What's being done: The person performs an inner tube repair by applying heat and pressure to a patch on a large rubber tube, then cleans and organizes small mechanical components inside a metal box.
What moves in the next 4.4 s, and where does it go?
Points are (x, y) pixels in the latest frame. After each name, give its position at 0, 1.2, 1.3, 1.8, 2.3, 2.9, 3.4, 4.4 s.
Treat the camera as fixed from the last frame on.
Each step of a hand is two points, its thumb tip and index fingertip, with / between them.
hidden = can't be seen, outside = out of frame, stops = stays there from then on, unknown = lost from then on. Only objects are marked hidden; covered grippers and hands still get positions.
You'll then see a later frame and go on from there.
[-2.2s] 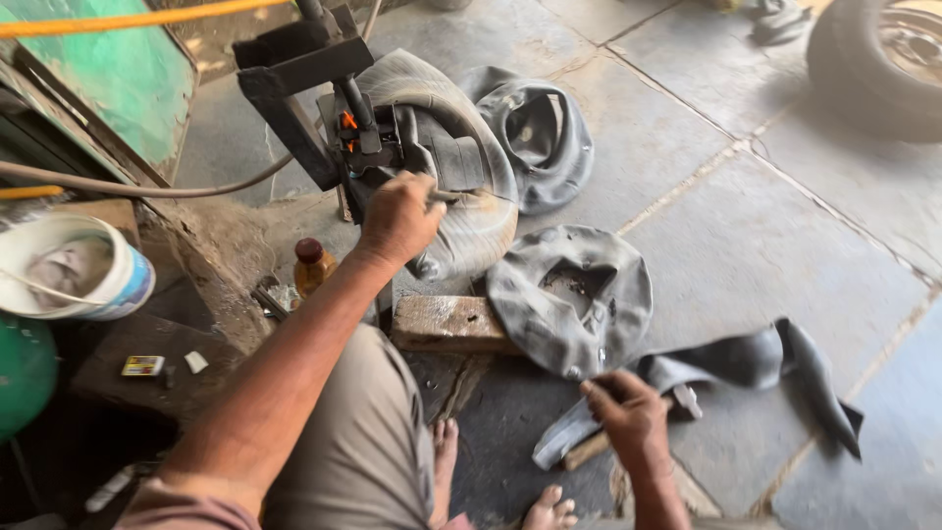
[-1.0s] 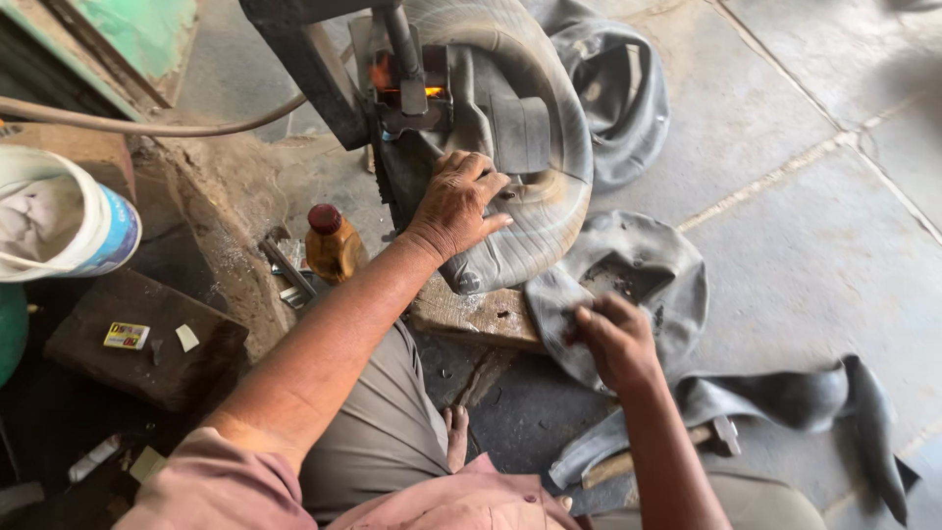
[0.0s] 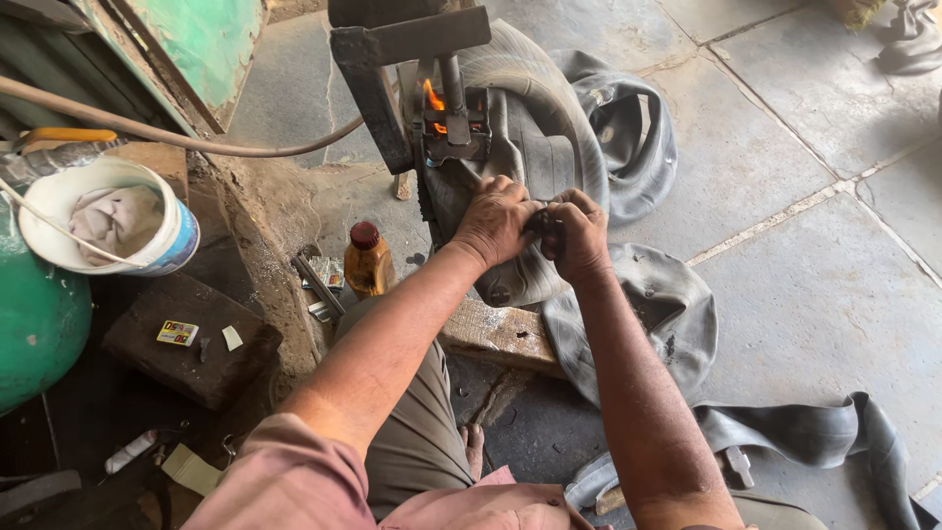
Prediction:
small dark metal valve tool: (542, 222) (570, 246) (564, 247) (558, 243) (562, 244) (541, 222) (546, 219) (555, 215)
left hand: (539, 229)/(538, 212) (544, 240)/(545, 206) (543, 239)/(544, 205) (542, 247)/(541, 208) (539, 245)/(534, 207) (531, 242)/(537, 207) (523, 215)/(528, 194) (529, 233)/(542, 196)
right hand: (553, 204)/(555, 209) (581, 246)/(581, 244) (573, 244)/(574, 243) (572, 241)/(571, 242) (577, 244)/(575, 244) (556, 217)/(550, 217) (534, 216)/(522, 216) (574, 212)/(567, 208)

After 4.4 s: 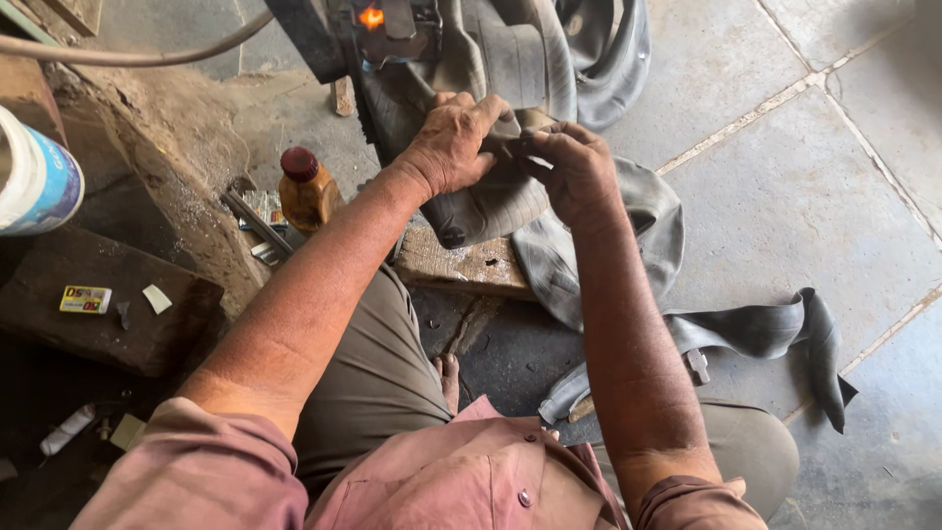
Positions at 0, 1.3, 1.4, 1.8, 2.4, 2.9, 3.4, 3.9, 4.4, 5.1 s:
small dark metal valve tool: (521, 138) (503, 142) (503, 142) (503, 143) (503, 145) (520, 141) (522, 138) (517, 138) (534, 135) (505, 157)
left hand: (491, 162)/(505, 116) (502, 166)/(519, 128) (503, 166)/(518, 129) (496, 163)/(511, 136) (496, 157)/(488, 136) (494, 154)/(499, 128) (506, 139)/(510, 124) (506, 143)/(509, 128) (501, 134)/(510, 115) (505, 129)/(504, 109)
right hand: (543, 135)/(535, 130) (525, 148)/(521, 145) (517, 149)/(515, 147) (517, 143)/(518, 148) (524, 142)/(524, 141) (540, 131)/(539, 128) (541, 133)/(539, 131) (537, 128)/(538, 129) (551, 124)/(553, 129) (495, 167)/(501, 168)

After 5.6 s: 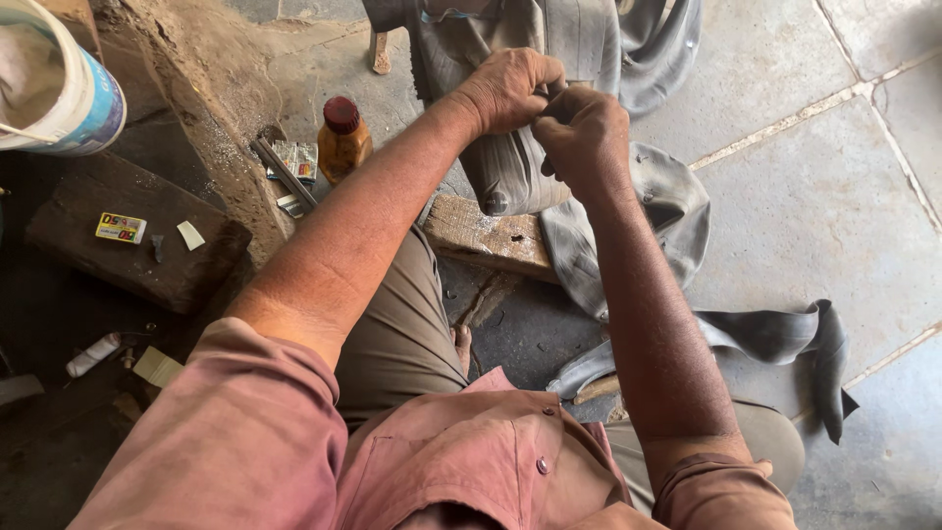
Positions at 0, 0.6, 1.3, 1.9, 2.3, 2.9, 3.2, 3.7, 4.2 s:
small dark metal valve tool: hidden hidden (555, 80) (561, 102) (552, 121) (565, 96) (572, 84) (555, 102) hidden
left hand: (537, 99)/(552, 98) (535, 111)/(542, 102) (534, 101)/(547, 63) (547, 103)/(553, 74) (543, 96)/(545, 65) (520, 22)/(537, 17) (550, 76)/(547, 34) (541, 81)/(549, 44) (538, 37)/outside
right hand: (542, 119)/(542, 118) (539, 104)/(542, 107) (566, 59)/(573, 63) (593, 108)/(598, 110) (541, 162)/(551, 165) (535, 60)/(542, 64) (579, 80)/(582, 86) (547, 142)/(551, 135) (550, 70)/(555, 58)

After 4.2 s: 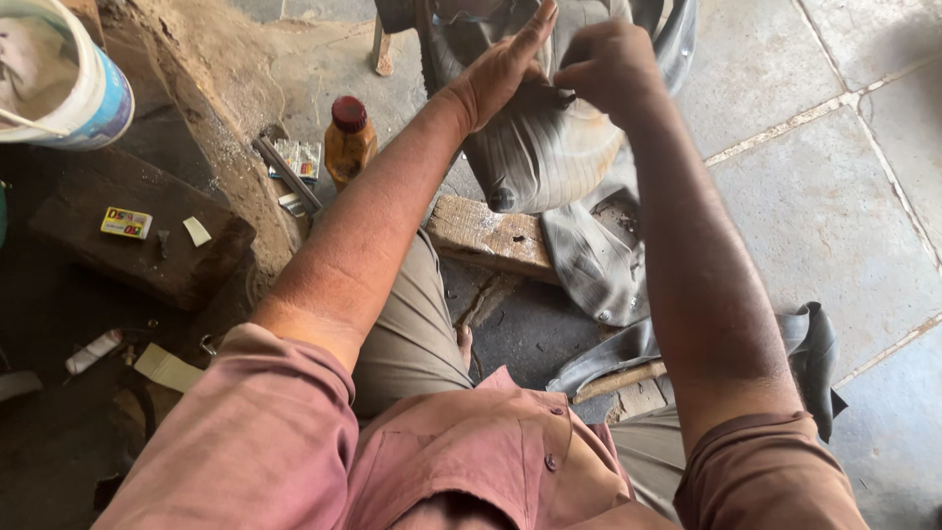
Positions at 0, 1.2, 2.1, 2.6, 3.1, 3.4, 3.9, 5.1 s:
left hand: (547, 42)/outside (549, 99)/(569, 93) (537, 84)/(560, 53) (499, 95)/(493, 110) (202, 266)/(198, 243) (26, 280)/(28, 298) (28, 320)/(18, 340) (123, 320)/(110, 314)
right hand: (556, 75)/(561, 64) (570, 116)/(574, 109) (552, 117)/(551, 101) (561, 108)/(559, 94) (547, 75)/(550, 72) (559, 158)/(561, 148) (607, 254)/(608, 237) (583, 269)/(587, 269)

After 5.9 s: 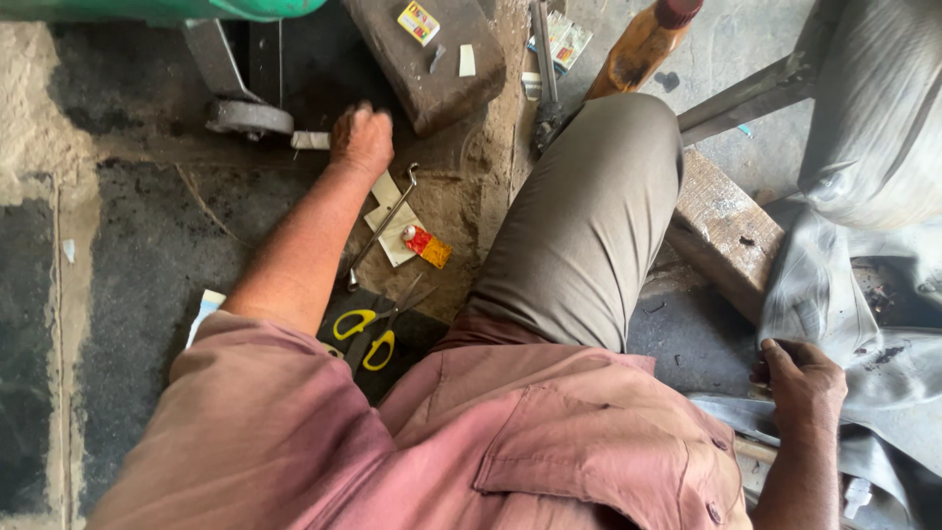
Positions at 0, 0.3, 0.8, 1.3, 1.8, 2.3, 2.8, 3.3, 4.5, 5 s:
small open metal parts box: (310, 295) (310, 295) (310, 295) (310, 295) (310, 295) (310, 295) (303, 295) (310, 267) (635, 285) (626, 281)
red and yellow glue tube with black cap: (313, 294) (313, 294) (313, 294) (313, 294) (313, 294) (313, 294) (313, 294) (313, 268) (637, 258) (619, 272)
short curved black rubber strip: hidden hidden hidden hidden hidden hidden hidden (320, 200) (634, 189) (646, 206)
small dark metal valve tool: hidden hidden hidden hidden (635, 306) (742, 313) (741, 313) (741, 310) hidden hidden
left hand: (380, 136)/(382, 130) (371, 123)/(365, 114) (299, 97)/(299, 89) (621, 295)/(620, 284) (614, 309)/(618, 276) (422, 186)/(405, 169) (287, 295)/(271, 288) (286, 265)/(273, 262) (645, 272)/(597, 242) (641, 257)/(624, 245)
right hand: (767, 343)/(769, 345) (778, 343)/(779, 344) (785, 336)/(785, 341) (660, 323)/(655, 281) (642, 320)/(639, 298) (753, 329)/(749, 328) (755, 314)/(759, 321) (756, 316)/(753, 317) (627, 338)/(608, 317) (628, 340)/(613, 307)

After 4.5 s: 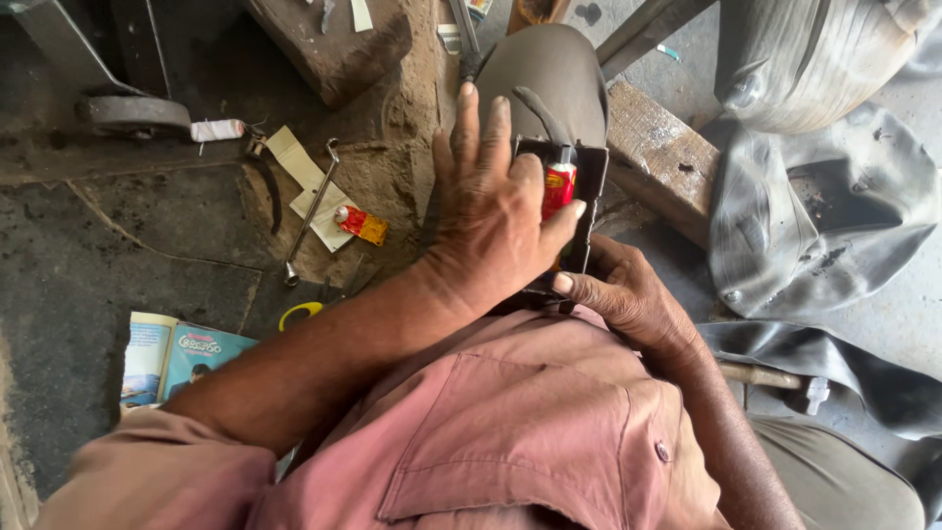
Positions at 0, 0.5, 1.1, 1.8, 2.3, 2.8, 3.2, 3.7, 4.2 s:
small open metal parts box: (562, 221) (552, 218) (560, 213) (565, 216) (548, 210) (555, 214) (555, 214) (555, 214) (581, 205)
red and yellow glue tube with black cap: (556, 191) (527, 212) (552, 89) (221, 218) (230, 237) stops
short curved black rubber strip: (542, 115) (557, 132) (576, 147) (265, 194) (255, 198) stops
small dark metal valve tool: hidden hidden hidden hidden hidden (626, 228) (559, 202) hidden hidden
left hand: (571, 205)/(516, 181) (555, 191)/(540, 180) (554, 115)/(575, 81) (265, 206)/(261, 193) (425, 155)/(415, 137) (561, 231)/(558, 204) (548, 217)/(548, 196) (456, 184)/(453, 175) (320, 221)/(315, 209)
right hand: (558, 279)/(546, 259) (559, 281)/(549, 247) (564, 276)/(552, 241) (568, 279)/(562, 252) (590, 251)/(559, 252) (637, 231)/(638, 211) (552, 222)/(576, 198) (575, 198)/(597, 183) (581, 262)/(589, 241)

